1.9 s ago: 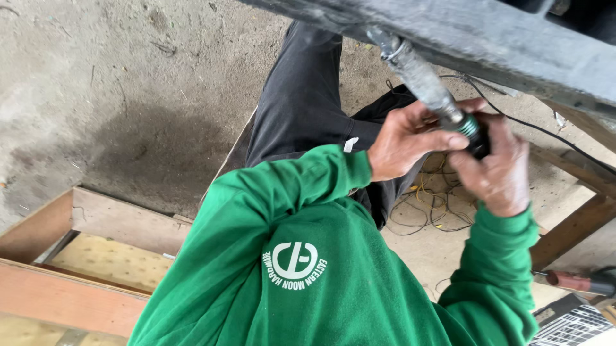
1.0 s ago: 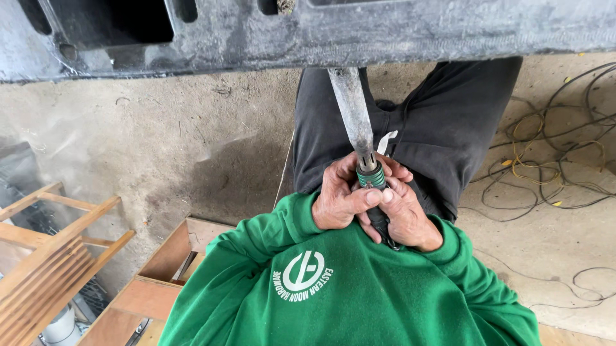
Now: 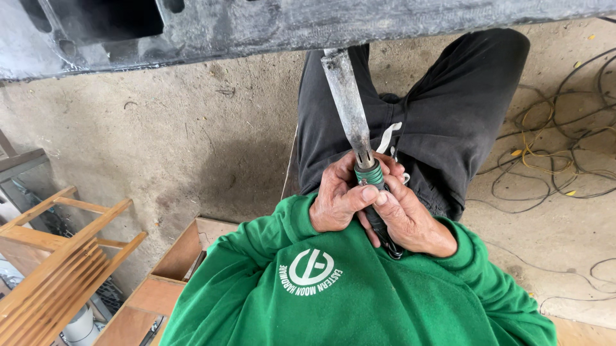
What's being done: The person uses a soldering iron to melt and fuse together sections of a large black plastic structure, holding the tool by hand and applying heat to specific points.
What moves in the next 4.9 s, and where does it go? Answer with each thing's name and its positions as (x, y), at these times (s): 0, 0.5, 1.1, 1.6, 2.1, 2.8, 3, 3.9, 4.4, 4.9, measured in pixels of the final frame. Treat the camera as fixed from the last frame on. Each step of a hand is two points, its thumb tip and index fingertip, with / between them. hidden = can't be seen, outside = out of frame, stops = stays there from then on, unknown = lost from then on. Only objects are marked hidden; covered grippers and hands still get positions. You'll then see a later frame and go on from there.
soldering iron with green and black handle: (361, 146) (361, 148) (363, 148) (360, 149) (350, 156) (349, 157) (346, 157) (345, 155) (350, 142) (331, 145)
left hand: (372, 191)/(383, 171) (373, 194)/(385, 174) (379, 194)/(390, 169) (375, 195)/(386, 169) (363, 200)/(372, 180) (360, 203)/(369, 182) (356, 204)/(365, 183) (354, 200)/(363, 180) (357, 186)/(371, 155) (333, 190)/(349, 164)
right hand: (381, 196)/(357, 185) (378, 201)/(357, 186) (386, 198)/(363, 191) (384, 199)/(361, 190) (369, 205)/(344, 186) (365, 204)/(339, 191) (364, 206)/(336, 191) (362, 205)/(336, 192) (368, 190)/(349, 172) (346, 196)/(327, 173)

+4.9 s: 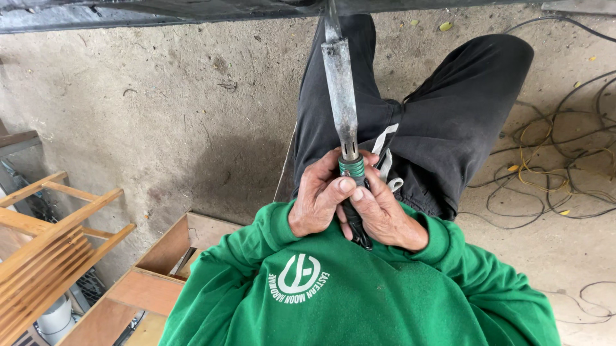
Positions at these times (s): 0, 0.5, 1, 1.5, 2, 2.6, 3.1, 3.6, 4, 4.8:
soldering iron with green and black handle: (347, 136) (338, 142) (298, 142) (339, 162) (438, 100) (482, 19) (539, 2) (416, 113) (386, 87) (384, 87)
left hand: (350, 181)/(365, 157) (337, 187)/(352, 166) (281, 186)/(301, 166) (319, 206)/(341, 179) (226, 63)/(257, 24) (234, 36)/(282, 56) (237, 40)/(293, 63) (267, 55)/(258, 48) (208, 60)/(92, 57) (220, 45)/outside
right hand: (359, 190)/(340, 165) (346, 197)/(322, 178) (288, 197)/(266, 180) (323, 211)/(309, 194) (436, 144)/(460, 113) (516, 66)/outside (595, 47)/outside (436, 157)/(423, 119) (424, 126)/(382, 106) (429, 123)/(378, 113)

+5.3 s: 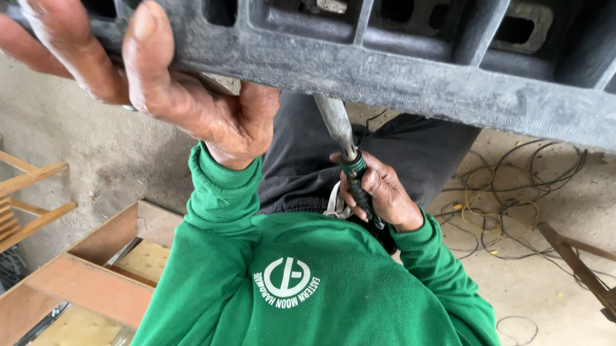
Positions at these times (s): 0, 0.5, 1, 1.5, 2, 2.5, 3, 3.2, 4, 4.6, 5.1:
soldering iron with green and black handle: (345, 141) (353, 137) (350, 155) (351, 153) (378, 151) (366, 154) (360, 146) (365, 143) (372, 145) (385, 146) (381, 157)
left hand: (268, 67)/(159, 36) (277, 65)/(177, 24) (290, 51)/(206, 38) (277, 71)/(203, 54) (284, 95)/(207, 56) (261, 110)/(194, 61) (262, 109)/(195, 61) (272, 101)/(205, 69) (281, 92)/(205, 68) (267, 111)/(185, 79) (292, 98)/(184, 76)
right hand: (372, 173)/(334, 155) (369, 179)/(348, 154) (372, 192)/(341, 169) (371, 192)/(347, 167) (376, 194)/(391, 160) (366, 199)/(375, 164) (360, 191)/(365, 154) (361, 190)/(368, 152) (366, 184)/(377, 146) (409, 181)/(374, 156) (404, 188)/(373, 165)

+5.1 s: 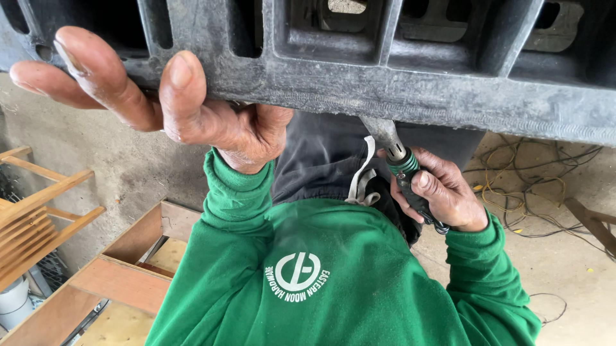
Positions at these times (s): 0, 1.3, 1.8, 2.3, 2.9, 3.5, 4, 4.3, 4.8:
soldering iron with green and black handle: (393, 145) (360, 142) (361, 143) (358, 147) (370, 147) (366, 147) (367, 146) (362, 148) (357, 148)
left hand: (288, 97)/(164, 89) (267, 108)/(201, 106) (304, 138)/(294, 110) (365, 187)/(385, 156) (376, 191)/(390, 163) (371, 189)/(389, 161) (367, 190)/(388, 163) (361, 189)/(384, 160) (360, 190)/(379, 158)
right hand: (419, 177)/(385, 154) (371, 186)/(355, 158) (370, 185)/(355, 153) (372, 191)/(350, 170) (388, 190)/(365, 168) (382, 191)/(358, 172) (379, 194)/(357, 170) (372, 192)/(355, 166) (372, 192)/(351, 161)

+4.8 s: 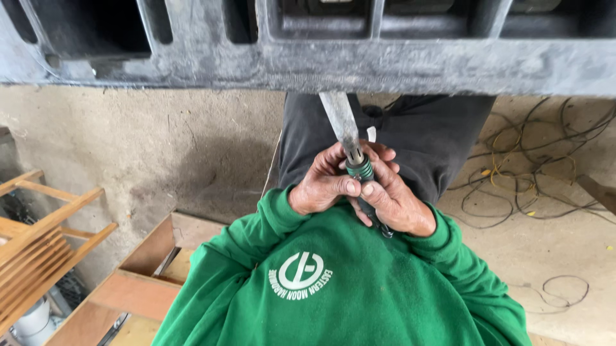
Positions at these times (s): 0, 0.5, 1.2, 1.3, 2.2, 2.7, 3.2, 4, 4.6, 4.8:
soldering iron with green and black handle: (350, 144) (355, 146) (364, 126) (362, 127) (360, 137) (364, 145) (356, 153) (374, 143) stops
left hand: (357, 185)/(373, 152) (359, 190)/(377, 157) (274, 86)/(282, 49) (262, 70)/(280, 52) (273, 54)/(289, 61) (282, 54)/(298, 56) (289, 61)/(312, 57) (279, 65)/(295, 44) (283, 63)/(295, 56) (284, 65)/(294, 52)
right hand: (369, 187)/(347, 158) (371, 189)/(346, 168) (382, 172)/(359, 143) (378, 170)/(352, 139) (380, 183)/(352, 148) (385, 190)/(349, 157) (373, 199)/(346, 164) (397, 191)/(365, 157) stops

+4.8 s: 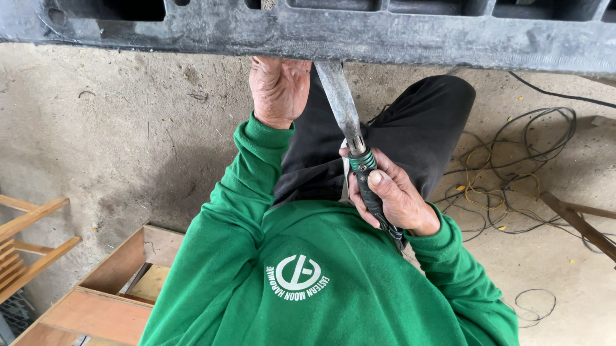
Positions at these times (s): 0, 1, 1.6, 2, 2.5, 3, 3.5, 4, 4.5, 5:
soldering iron with green and black handle: (352, 135) (333, 154) (360, 135) (358, 132) (359, 132) (347, 143) (326, 154) (333, 162) (338, 153) (416, 111)
left hand: (266, 57)/(276, 45) (272, 54)/(290, 30) (264, 56)/(281, 65) (265, 57)/(278, 42) (269, 58)/(281, 43) (265, 61)/(283, 33) (272, 59)/(302, 36) (260, 57)/(294, 52) (273, 68)/(295, 55) (416, 165)/(432, 135)
right hand: (376, 175)/(343, 152) (352, 196)/(324, 169) (384, 179)/(355, 153) (381, 174)/(350, 150) (385, 170)/(350, 152) (372, 179)/(333, 160) (340, 196)/(311, 171) (349, 203)/(323, 179) (352, 195)/(329, 173) (434, 146)/(451, 106)

